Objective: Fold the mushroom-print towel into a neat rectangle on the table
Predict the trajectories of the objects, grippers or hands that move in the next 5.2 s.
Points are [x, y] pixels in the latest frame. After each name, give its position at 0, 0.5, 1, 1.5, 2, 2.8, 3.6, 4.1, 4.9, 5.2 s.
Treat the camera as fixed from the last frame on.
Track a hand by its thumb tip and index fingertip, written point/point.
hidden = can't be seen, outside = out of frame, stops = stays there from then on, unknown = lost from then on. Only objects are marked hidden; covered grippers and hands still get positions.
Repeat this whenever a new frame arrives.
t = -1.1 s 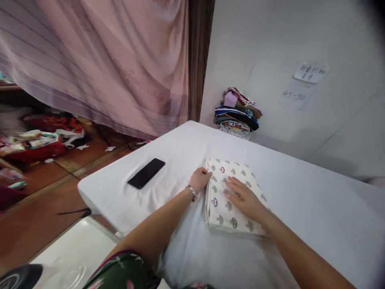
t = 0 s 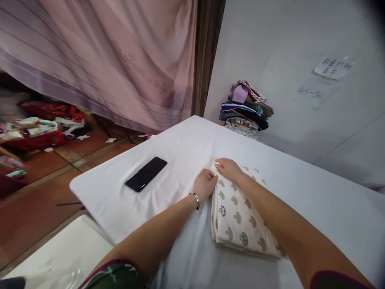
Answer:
cream mushroom-print towel: [243, 207] [243, 206] [243, 206] [243, 204] [244, 203] [251, 206] [256, 209] [255, 206] stops
left hand: [216, 177]/[214, 179] [214, 177]/[213, 175] [214, 176]/[218, 170] [214, 176]/[218, 171] [215, 177]/[218, 171] [220, 183]/[220, 173] [215, 176]/[216, 172] [214, 169]/[221, 166] [215, 169]/[222, 168] [219, 179]/[226, 179]
right hand: [216, 165]/[214, 163] [214, 167]/[212, 164] [224, 179]/[221, 169] [245, 176]/[243, 166] [278, 209]/[280, 200] [289, 223]/[285, 210] [232, 266]/[228, 230] [232, 264]/[222, 238] [231, 258]/[220, 240] unknown

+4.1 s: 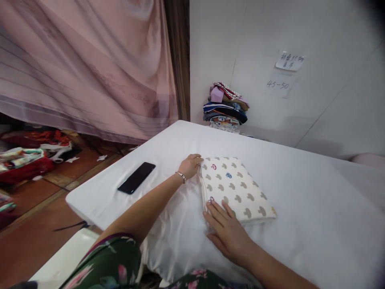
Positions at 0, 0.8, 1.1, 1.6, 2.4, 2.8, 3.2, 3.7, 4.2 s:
left hand: [197, 164]/[204, 161] [198, 164]/[204, 162] [201, 171]/[208, 170] [202, 176]/[205, 177] [206, 185]/[206, 187] [202, 186]/[207, 187] [206, 172]/[208, 170] [207, 163]/[199, 168] [204, 164]/[199, 170]

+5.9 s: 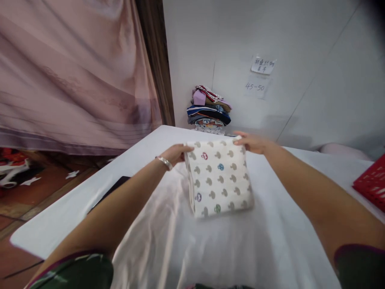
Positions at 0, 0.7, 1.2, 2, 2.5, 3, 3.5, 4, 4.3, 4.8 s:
cream mushroom-print towel: [218, 177] [222, 179] [223, 183] stops
left hand: [195, 149]/[194, 149] [193, 203]/[205, 199] [201, 212]/[209, 199] [204, 214]/[204, 207] [200, 163]/[196, 166] [204, 161]/[199, 155] [214, 173]/[208, 164] [215, 168]/[209, 161] unknown
right hand: [233, 143]/[231, 133] [250, 203]/[243, 190] [254, 210]/[248, 195] [255, 211]/[249, 198] [229, 214]/[226, 194] [231, 213]/[226, 193] [234, 194]/[230, 177] [230, 182]/[231, 171] [229, 182]/[231, 171] [235, 204]/[231, 189]

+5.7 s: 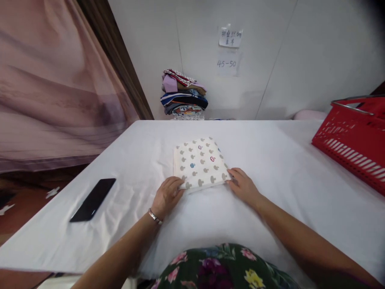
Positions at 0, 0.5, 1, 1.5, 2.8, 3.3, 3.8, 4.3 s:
cream mushroom-print towel: [200, 163] [200, 163] [199, 164] [197, 166] [199, 167] [201, 167] [199, 166] [232, 171]
left hand: [182, 189]/[185, 183] [183, 189]/[185, 184] [182, 192]/[186, 186] [179, 191]/[182, 189] [179, 179]/[175, 172] [178, 180]/[174, 172] [178, 178]/[173, 171] [192, 192]/[194, 190]
right hand: [230, 181]/[226, 171] [228, 177]/[223, 169] [230, 179]/[226, 169] [228, 183]/[220, 167] [199, 155]/[199, 145] [207, 144]/[210, 139] [215, 163]/[223, 154] [247, 156]/[249, 149]

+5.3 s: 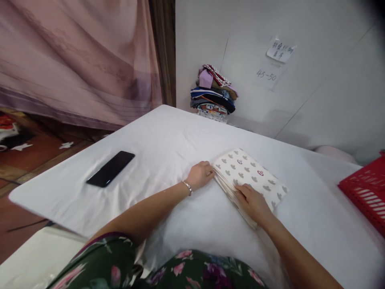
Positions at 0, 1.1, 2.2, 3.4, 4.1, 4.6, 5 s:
left hand: [214, 173]/[214, 175] [221, 171]/[218, 169] [229, 172]/[233, 164] [250, 219]/[262, 207] [251, 217]/[258, 206] [257, 226]/[265, 208] [257, 231]/[265, 209]
right hand: [238, 192]/[233, 190] [233, 196]/[233, 192] [234, 200]/[230, 188] [281, 192]/[284, 180] [282, 188]/[278, 179] [282, 189]/[278, 179] [264, 186]/[267, 175]

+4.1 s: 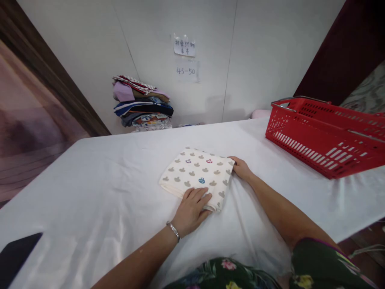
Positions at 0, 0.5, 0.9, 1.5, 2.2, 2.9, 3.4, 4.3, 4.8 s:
cream mushroom-print towel: [198, 176] [200, 176] [198, 178] [203, 178] [203, 179] [202, 180] [183, 177] [175, 182] [173, 185]
left hand: [210, 211]/[213, 196] [218, 215]/[219, 194] [219, 220]/[219, 195] [189, 175]/[180, 165] [190, 175]/[181, 165] [172, 178]/[166, 176] [152, 161]/[145, 159] [159, 220]/[156, 215] [152, 223]/[156, 220]
right hand: [230, 165]/[226, 159] [230, 166]/[226, 159] [216, 172]/[216, 161] [204, 171]/[208, 160] [188, 162]/[190, 152] [213, 165]/[218, 163] [201, 174]/[204, 166] [172, 211]/[160, 208] [171, 215]/[159, 211]

